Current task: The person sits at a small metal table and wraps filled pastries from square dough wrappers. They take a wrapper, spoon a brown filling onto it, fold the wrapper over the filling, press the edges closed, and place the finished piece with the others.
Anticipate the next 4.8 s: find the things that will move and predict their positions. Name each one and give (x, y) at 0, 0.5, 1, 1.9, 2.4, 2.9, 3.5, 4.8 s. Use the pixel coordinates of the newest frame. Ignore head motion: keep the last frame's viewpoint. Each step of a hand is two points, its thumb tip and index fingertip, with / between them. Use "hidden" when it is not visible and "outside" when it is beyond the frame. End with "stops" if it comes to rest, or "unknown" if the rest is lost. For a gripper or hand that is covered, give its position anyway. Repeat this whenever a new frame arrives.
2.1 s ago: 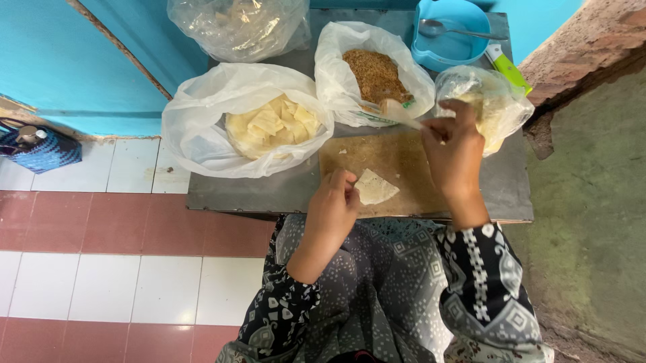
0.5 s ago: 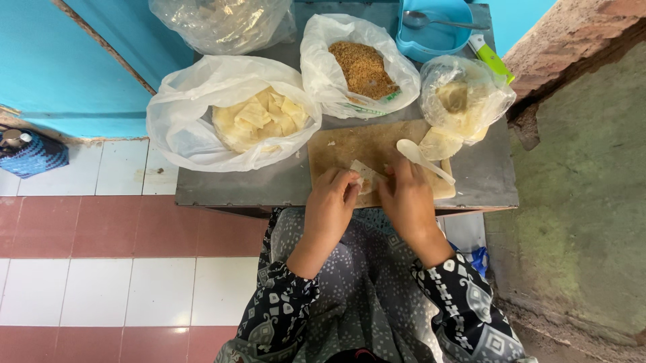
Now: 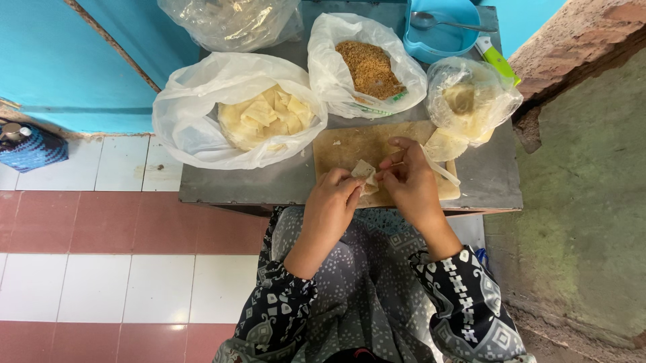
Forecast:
left hand: (361, 188)/(361, 182) (361, 188)/(362, 182) (360, 187)/(362, 179) (365, 192)/(363, 183) (357, 187)/(354, 182) (363, 181)/(359, 180) (362, 185)/(348, 175) (364, 184)/(358, 180)
right hand: (385, 176)/(391, 144) (385, 180)/(396, 151) (380, 178)/(387, 145) (373, 179)/(378, 150) (376, 198)/(360, 178) (368, 177)/(374, 147) (374, 180)/(373, 157) (367, 178)/(370, 148)

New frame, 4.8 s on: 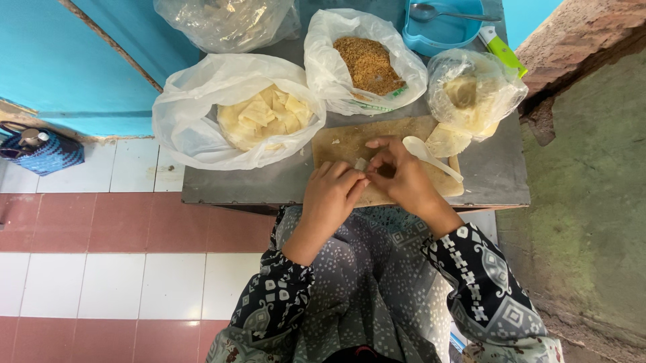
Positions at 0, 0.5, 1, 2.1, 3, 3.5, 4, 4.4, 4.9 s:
left hand: (366, 182)/(360, 178) (362, 177)/(356, 175) (364, 178)/(360, 173) (353, 180)/(354, 164) (305, 168)/(289, 125) (251, 161)/(235, 125) (248, 159)/(236, 136) (256, 138)/(253, 130) (267, 135)/(266, 131)
right hand: (370, 176)/(372, 145) (373, 184)/(367, 157) (371, 178)/(370, 157) (365, 177)/(361, 151) (367, 165)/(364, 124) (343, 77)/(348, 36) (256, 1)/outside (279, 107)/(258, 60) (284, 127)/(299, 61)

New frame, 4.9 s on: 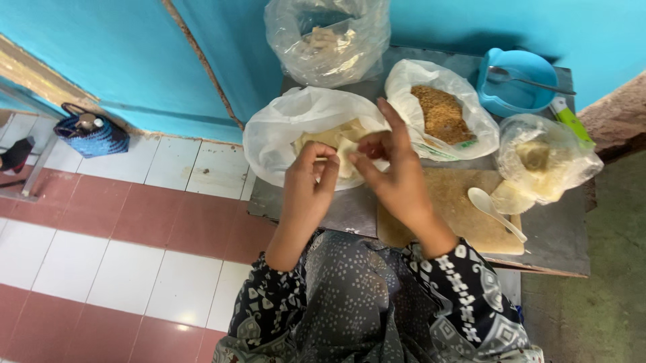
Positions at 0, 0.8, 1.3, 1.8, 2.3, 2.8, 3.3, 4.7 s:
white plastic spoon: (494, 212) (494, 212) (494, 212) (494, 212) (490, 204) (472, 128) (470, 129) (474, 142)
square dough wrapper: (344, 157) (423, 222) (418, 224) (412, 228) (422, 225) stops
left hand: (334, 162)/(332, 157) (417, 221)/(420, 183) (396, 220)/(397, 190) (400, 227)/(394, 215) (398, 222)/(395, 219) (399, 222)/(396, 215) (402, 225)/(400, 217) (399, 221)/(396, 214)
right hand: (354, 158)/(384, 103) (512, 201)/(512, 176) (545, 166)/(532, 152) (438, 236)/(415, 203) (494, 223)/(505, 192) (475, 127)/(483, 95) (483, 126)/(493, 107) (495, 145)/(508, 131)

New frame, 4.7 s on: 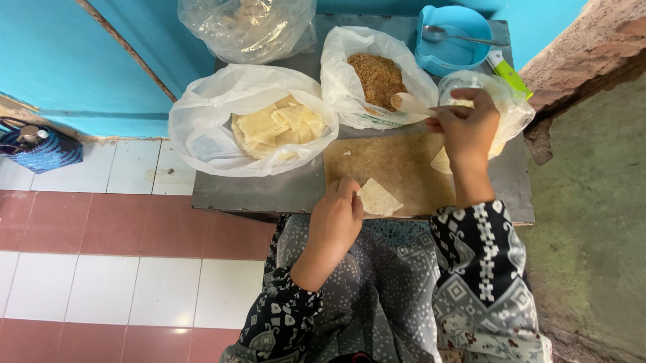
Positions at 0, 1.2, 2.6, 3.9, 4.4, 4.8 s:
white plastic spoon: (418, 107) (428, 172) stops
left hand: (356, 196)/(353, 189) (366, 197)/(364, 186) (368, 207)/(369, 199) (368, 209)/(367, 201) (370, 198)/(362, 195) (362, 210)/(363, 202)
right hand: (442, 108)/(453, 92) (445, 176)/(456, 152) (384, 204)/(383, 170) (384, 198)/(398, 163) (377, 201)/(390, 164) (379, 207)/(377, 180)

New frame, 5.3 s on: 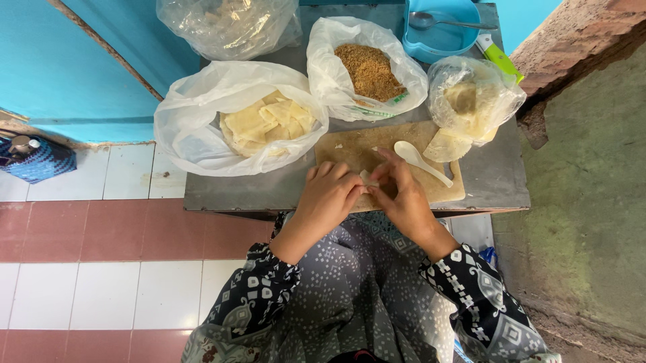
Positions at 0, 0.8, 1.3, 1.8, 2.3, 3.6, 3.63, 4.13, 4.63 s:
square dough wrapper: (367, 180) (368, 182) (366, 179) (366, 183) (365, 168) (371, 189) (370, 189) (370, 199) (358, 199)
left hand: (361, 189)/(357, 187) (362, 189)/(358, 185) (355, 192)/(360, 180) (364, 197)/(358, 173) (331, 175)/(325, 138) (367, 193)/(370, 180) (368, 193)/(370, 181) (369, 204)/(367, 193) (329, 177)/(341, 175)
right hand: (371, 190)/(380, 151) (369, 191)/(370, 161) (369, 188)/(368, 155) (372, 193)/(375, 162) (368, 176)/(373, 140) (386, 195)/(403, 147) (384, 197)/(402, 149) (383, 201)/(398, 155) (380, 183)/(392, 143)

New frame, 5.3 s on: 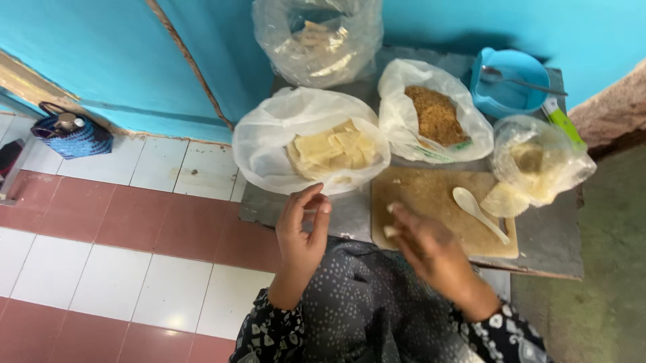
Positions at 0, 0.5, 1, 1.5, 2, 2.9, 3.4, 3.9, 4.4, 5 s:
white plastic spoon: (477, 213) (477, 213) (477, 213) (477, 213) (477, 213) (473, 210) (465, 131) (468, 132) (474, 139) (474, 147)
square dough wrapper: hidden hidden (319, 150) (430, 225) (427, 227) (425, 225) (422, 228) (428, 227) (412, 222) (407, 219)
left hand: (328, 201)/(322, 184) (315, 167)/(315, 149) (309, 160)/(318, 162) (414, 221)/(420, 212) (413, 220)/(410, 195) (403, 222)/(399, 218) (401, 224)/(397, 219) (416, 212)/(405, 219) (399, 210)/(392, 214) (389, 214)/(387, 204)
right hand: (395, 231)/(396, 196) (358, 56)/(364, 15) (338, 150)/(354, 93) (455, 234)/(454, 203) (521, 166)/(516, 155) (479, 221)/(487, 189) (467, 132)/(474, 102) (482, 129)/(485, 114) (485, 136)/(488, 121) (488, 138)/(490, 127)

